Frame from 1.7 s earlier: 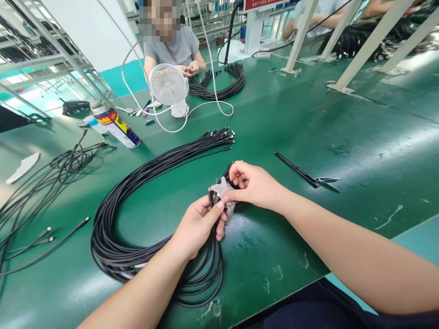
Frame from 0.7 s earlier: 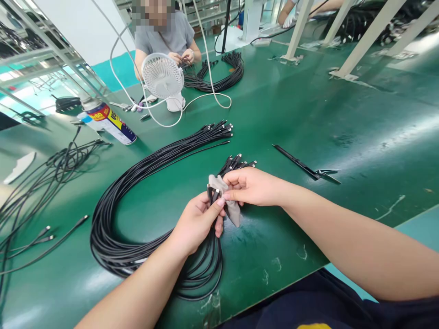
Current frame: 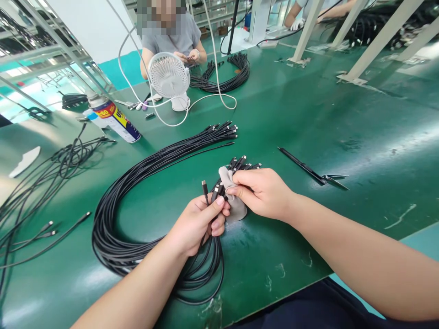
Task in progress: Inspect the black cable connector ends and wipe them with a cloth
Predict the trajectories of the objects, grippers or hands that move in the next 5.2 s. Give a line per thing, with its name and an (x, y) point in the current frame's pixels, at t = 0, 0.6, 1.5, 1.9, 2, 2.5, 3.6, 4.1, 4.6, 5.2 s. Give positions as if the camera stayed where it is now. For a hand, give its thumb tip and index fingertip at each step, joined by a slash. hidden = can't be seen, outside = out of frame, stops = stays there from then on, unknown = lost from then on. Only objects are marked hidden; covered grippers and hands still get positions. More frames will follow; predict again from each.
small grey cloth: (232, 194) (231, 197) (230, 197) (240, 179) (240, 170) (231, 176) (237, 198) (232, 199) (234, 196) (235, 191)
left hand: (228, 198)/(227, 210) (229, 207)/(225, 223) (234, 206)/(220, 213) (232, 203)/(217, 209) (231, 203)/(216, 208) (230, 201)/(215, 208) (232, 203)/(222, 207) (229, 199)/(224, 209) (228, 200)/(220, 210) (230, 198)/(228, 208)
right hand: (229, 187)/(247, 196) (235, 192)/(239, 207) (229, 189)/(248, 198) (242, 167)/(258, 179) (244, 162)/(261, 174) (234, 170)/(244, 184) (229, 190)/(237, 196) (224, 203)/(224, 199) (222, 204)/(226, 199) (229, 186)/(240, 190)

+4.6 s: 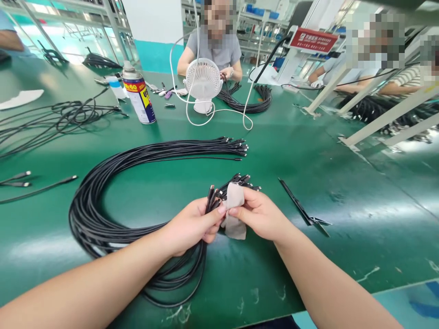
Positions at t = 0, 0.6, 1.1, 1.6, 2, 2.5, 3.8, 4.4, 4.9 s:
small grey cloth: (235, 208) (236, 204) (246, 189) (236, 208) (235, 207) (237, 220) (233, 211) (232, 206) (233, 203)
small bunch of black cables: (185, 275) (184, 276) (187, 274) (191, 280) (189, 273) (189, 279) (186, 283) (185, 275) (194, 269)
left hand: (233, 209)/(218, 217) (233, 209)/(224, 218) (233, 211)/(223, 222) (230, 212)/(224, 229) (232, 211)/(224, 215) (235, 213)/(228, 226) (237, 215)/(225, 227) (231, 208)/(221, 220) (224, 209)/(223, 224)
right hand: (224, 212)/(226, 209) (232, 197)/(240, 205) (246, 185)/(252, 196) (228, 200)/(228, 204) (228, 213)/(229, 210) (228, 208)/(233, 212) (239, 202)/(242, 210) (241, 195)/(240, 201) (227, 200)/(224, 207)

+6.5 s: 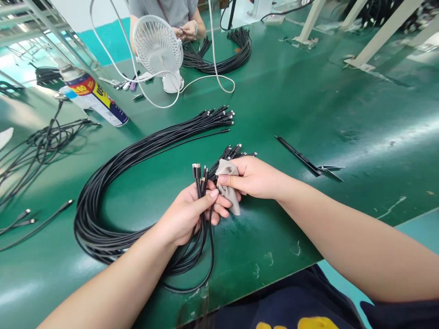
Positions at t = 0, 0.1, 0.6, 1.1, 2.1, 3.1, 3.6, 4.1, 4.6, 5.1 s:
small grey cloth: (228, 184) (231, 183) (230, 180) (239, 156) (236, 160) (242, 160) (230, 178) (245, 153) (233, 170) (284, 109)
small bunch of black cables: (191, 260) (191, 259) (189, 262) (189, 260) (189, 259) (189, 258) (189, 260) (191, 259) (190, 259) (196, 290)
left hand: (226, 190)/(218, 192) (227, 192)/(220, 193) (225, 191)/(224, 203) (230, 194)/(220, 203) (228, 192)/(217, 195) (229, 193)/(218, 197) (229, 193)/(217, 195) (226, 193)/(214, 195) (225, 191)/(217, 197) (257, 265)/(257, 218)
right hand: (214, 181)/(221, 188) (216, 183)/(224, 187) (220, 174)/(231, 183) (230, 147)/(235, 159) (224, 160)/(226, 165) (234, 165)/(231, 163) (216, 175)/(225, 182) (231, 147)/(230, 156) (221, 167)/(227, 174) (270, 118)/(270, 103)

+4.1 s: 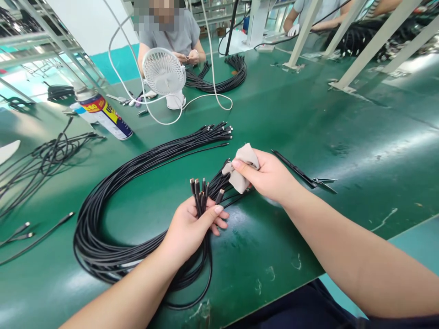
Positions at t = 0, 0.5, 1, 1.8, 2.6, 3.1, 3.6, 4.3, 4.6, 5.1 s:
small grey cloth: (243, 167) (232, 183) (276, 128) (266, 143) stops
small bunch of black cables: (191, 274) (190, 275) (197, 311) (203, 292) stops
small bunch of black cables: hidden hidden hidden hidden hidden hidden (172, 235) (162, 228) (156, 227) (165, 232)
thin black tweezers: (295, 169) (295, 169) (295, 169) (295, 169) (283, 163) (278, 159) hidden hidden hidden hidden
left hand: (226, 205)/(214, 207) (225, 203)/(217, 209) (258, 279)/(257, 231) (202, 209)/(196, 213) (194, 197)/(188, 211) (198, 225)/(192, 219) (141, 268)/(142, 245) (135, 252)/(142, 241) (132, 251)/(138, 242) (135, 259)/(137, 256)
right hand: (230, 161)/(230, 170) (221, 180)/(227, 187) (265, 136)/(264, 122) (271, 160)/(277, 151) unknown

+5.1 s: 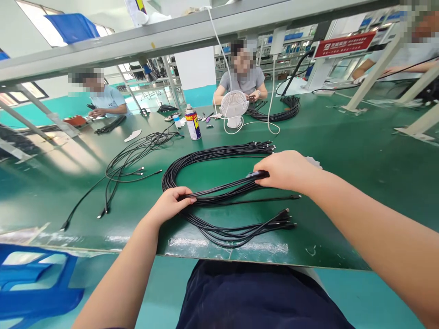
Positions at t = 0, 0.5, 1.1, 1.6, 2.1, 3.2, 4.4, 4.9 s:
small bunch of black cables: (216, 190) (202, 206) (219, 203) (224, 202) (227, 202) (227, 199) (226, 197) (227, 194)
thin black tweezers: hidden (270, 194) (275, 160) (277, 165) (269, 169) (270, 174) (269, 168) (278, 178)
left hand: (195, 198)/(193, 201) (252, 212)/(244, 217) (273, 204)/(259, 203) (270, 183)/(257, 192) (277, 182)/(266, 195) (265, 175)/(267, 192) (259, 175)/(259, 184) (258, 176)/(258, 183)
right hand: (259, 179)/(262, 180) (266, 213)/(274, 210) (257, 163)/(263, 173) (264, 159)/(257, 176) (259, 163)/(247, 167) (258, 176)/(263, 181) (263, 168)/(262, 172) (268, 176)/(261, 181)

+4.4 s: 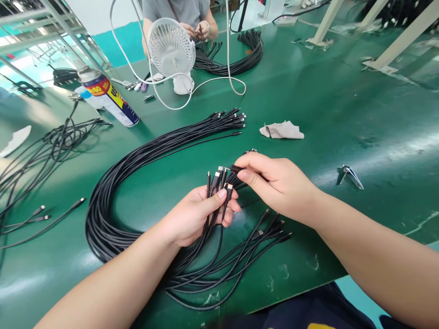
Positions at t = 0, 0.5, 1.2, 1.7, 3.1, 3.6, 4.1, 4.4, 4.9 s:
thin black tweezers: (246, 172) (262, 188) (269, 186) (273, 186) (284, 183) (280, 186) (280, 185) (253, 186) (262, 166)
left hand: (234, 191)/(236, 198) (233, 194)/(234, 202) (235, 193)/(235, 203) (235, 193)/(233, 200) (232, 191)/(235, 200) (235, 190)/(234, 201) (235, 191)/(235, 200) (240, 196)/(238, 212) (238, 197)/(236, 201)
right hand: (237, 174)/(236, 178) (248, 187)/(237, 193) (247, 188)/(235, 192) (247, 190)/(233, 189) (253, 188)/(233, 183) (248, 191)/(233, 185) (249, 188)/(235, 185) (231, 189)/(232, 190) (248, 166)/(244, 170)

